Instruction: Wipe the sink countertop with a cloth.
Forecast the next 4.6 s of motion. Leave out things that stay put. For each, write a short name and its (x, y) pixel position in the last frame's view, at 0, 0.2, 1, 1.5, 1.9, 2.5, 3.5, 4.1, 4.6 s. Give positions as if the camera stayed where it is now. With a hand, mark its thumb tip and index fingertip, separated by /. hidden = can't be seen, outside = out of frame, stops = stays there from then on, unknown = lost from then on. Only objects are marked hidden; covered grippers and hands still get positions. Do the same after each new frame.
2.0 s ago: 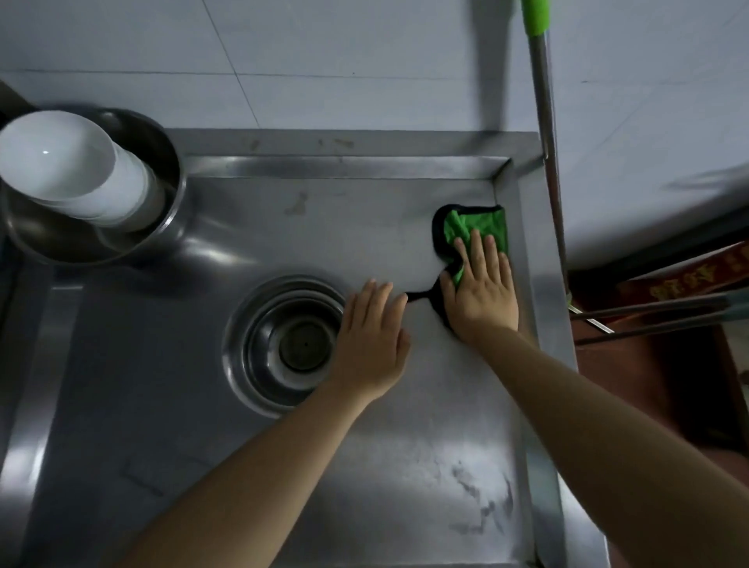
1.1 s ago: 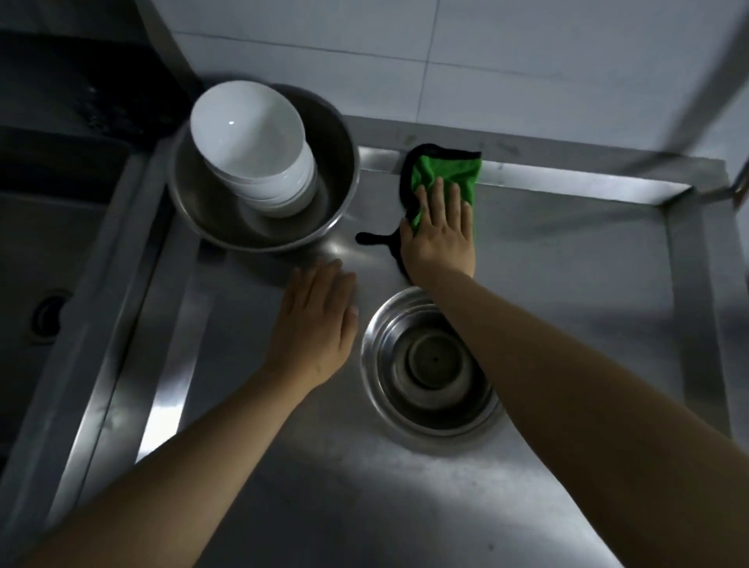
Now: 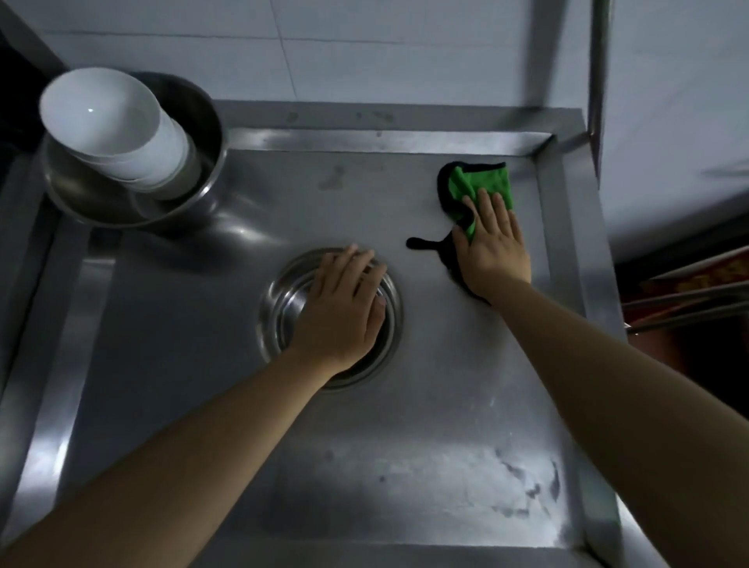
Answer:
green cloth with black trim: (477, 208) (520, 236) (518, 340) (520, 455) (382, 462) (165, 415) (119, 308) (29, 536) (152, 548)
left hand: (376, 295)/(375, 266) (401, 316)/(398, 286) (390, 444)/(389, 402) (327, 525)/(333, 475) (191, 527)/(205, 475) (42, 473)/(55, 435) outside outside outside
right hand: (459, 229)/(471, 196) (499, 259)/(514, 225) (499, 374)/(512, 336) (484, 492)/(506, 442) (336, 512)/(371, 445) (120, 482)/(154, 423) (90, 353)/(112, 309) outside/(2, 548) outside

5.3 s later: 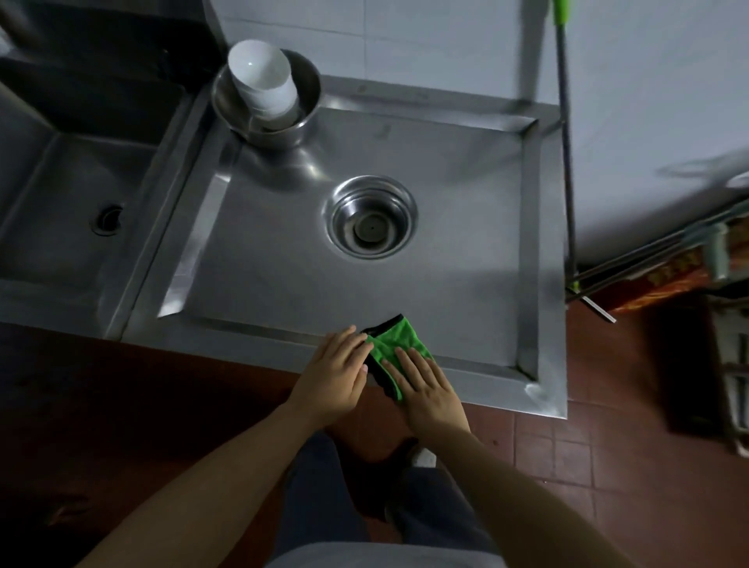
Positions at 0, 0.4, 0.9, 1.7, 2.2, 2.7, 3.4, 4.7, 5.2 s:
green cloth with black trim: (396, 351) (479, 364) (508, 371) (460, 296) (405, 245) (396, 278) (428, 256) (504, 151) (511, 116)
left hand: (362, 365)/(366, 344) (448, 389)/(454, 366) (476, 386)/(488, 368) (482, 263)/(479, 262) (421, 202)/(423, 199) (368, 246)/(359, 247) (398, 251)/(429, 242) (484, 132)/(485, 133) (482, 128)/(486, 117)
right hand: (397, 399)/(391, 362) (484, 412)/(475, 376) (521, 401)/(511, 375) (479, 312)/(502, 297) (447, 273)/(445, 259) (449, 279)/(451, 289) (429, 254)/(436, 258) (536, 145)/(521, 148) (539, 138)/(530, 124)

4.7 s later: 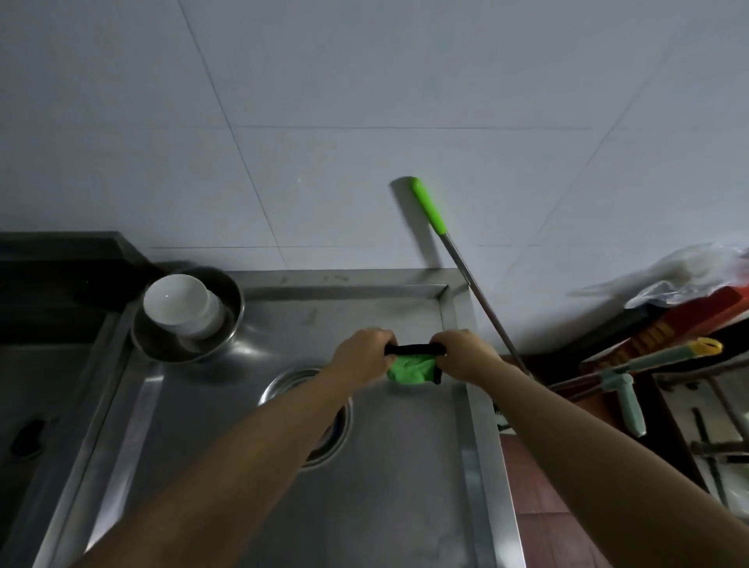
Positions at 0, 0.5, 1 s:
green cloth with black trim: (414, 364) (421, 300) (420, 315)
left hand: (392, 352)/(394, 348) (398, 315)/(399, 305) (408, 346)/(407, 334)
right hand: (441, 356)/(430, 354) (450, 316)/(440, 303) (433, 343)/(435, 320)

